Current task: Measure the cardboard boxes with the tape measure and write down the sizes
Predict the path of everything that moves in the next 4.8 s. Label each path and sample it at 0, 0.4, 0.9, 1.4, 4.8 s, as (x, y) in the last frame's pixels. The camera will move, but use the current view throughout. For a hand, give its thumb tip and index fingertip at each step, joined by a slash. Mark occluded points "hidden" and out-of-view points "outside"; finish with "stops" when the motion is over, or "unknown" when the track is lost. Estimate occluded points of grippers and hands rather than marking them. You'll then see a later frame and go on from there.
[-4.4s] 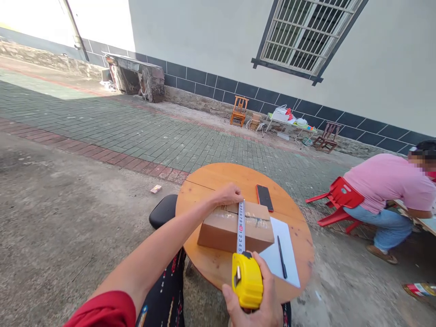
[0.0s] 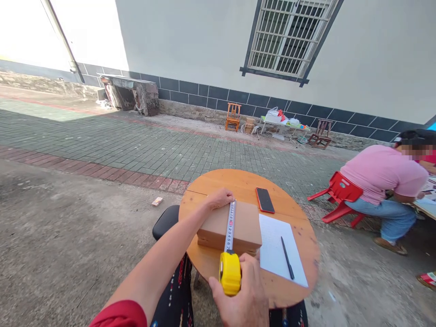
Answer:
yellow tape measure: (230, 272) (249, 278) (258, 273) (262, 264) (228, 205)
black pen: (287, 258) (287, 258) (287, 258) (287, 258) (369, 288)
left hand: (236, 200)/(234, 196) (236, 196)/(235, 202) (241, 255)/(248, 251) (201, 256)/(202, 243) unknown
right hand: (216, 270)/(234, 264) (245, 278)/(254, 272) (258, 284)/(263, 266) (264, 276)/(265, 255) (353, 287)/(344, 278)

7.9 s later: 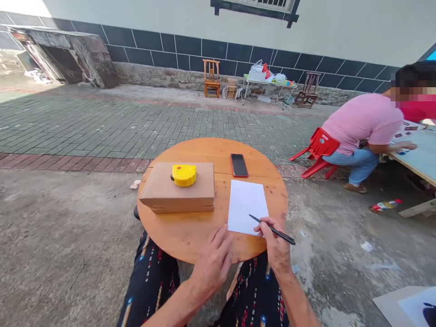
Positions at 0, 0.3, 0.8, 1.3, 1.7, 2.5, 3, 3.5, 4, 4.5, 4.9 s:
black pen: (272, 230) (267, 219) (267, 214) (263, 217) (262, 217) (261, 217) stops
left hand: (226, 252)/(234, 241) (234, 250)/(239, 236) (234, 246)/(239, 231) (237, 239)/(245, 230) (236, 237)/(244, 230) (240, 240)/(246, 228) stops
right hand: (262, 222)/(261, 222) (256, 212)/(252, 211) (253, 208)/(251, 210) (249, 211)/(246, 214) stops

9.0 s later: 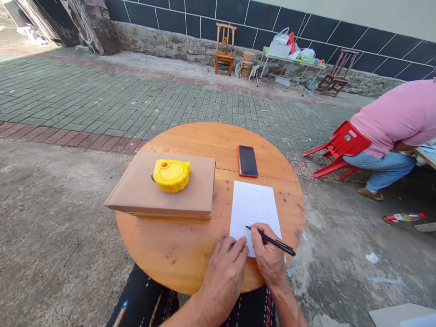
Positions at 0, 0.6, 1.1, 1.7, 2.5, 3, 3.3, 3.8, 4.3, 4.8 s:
black pen: (271, 241) (271, 241) (272, 241) (278, 243) (273, 240) (272, 240) (272, 241) (274, 241) (280, 239) (276, 241)

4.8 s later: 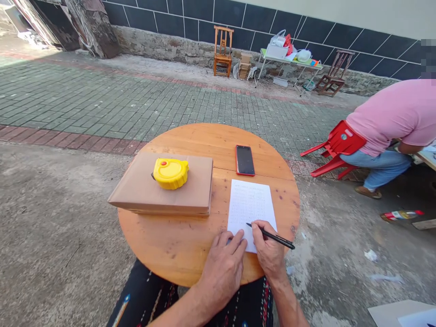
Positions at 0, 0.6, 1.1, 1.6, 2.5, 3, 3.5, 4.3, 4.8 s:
black pen: (271, 235) (269, 236) (269, 235) (269, 235) (272, 235) (271, 235) (271, 236) (260, 225) (257, 224)
right hand: (254, 225)/(251, 227) (252, 224)/(249, 227) (252, 225)/(250, 227) (253, 225)/(250, 228) (256, 224)/(252, 227) (255, 224)/(251, 226) (255, 225)/(252, 228) (264, 220)/(254, 209) (279, 240)/(270, 224)

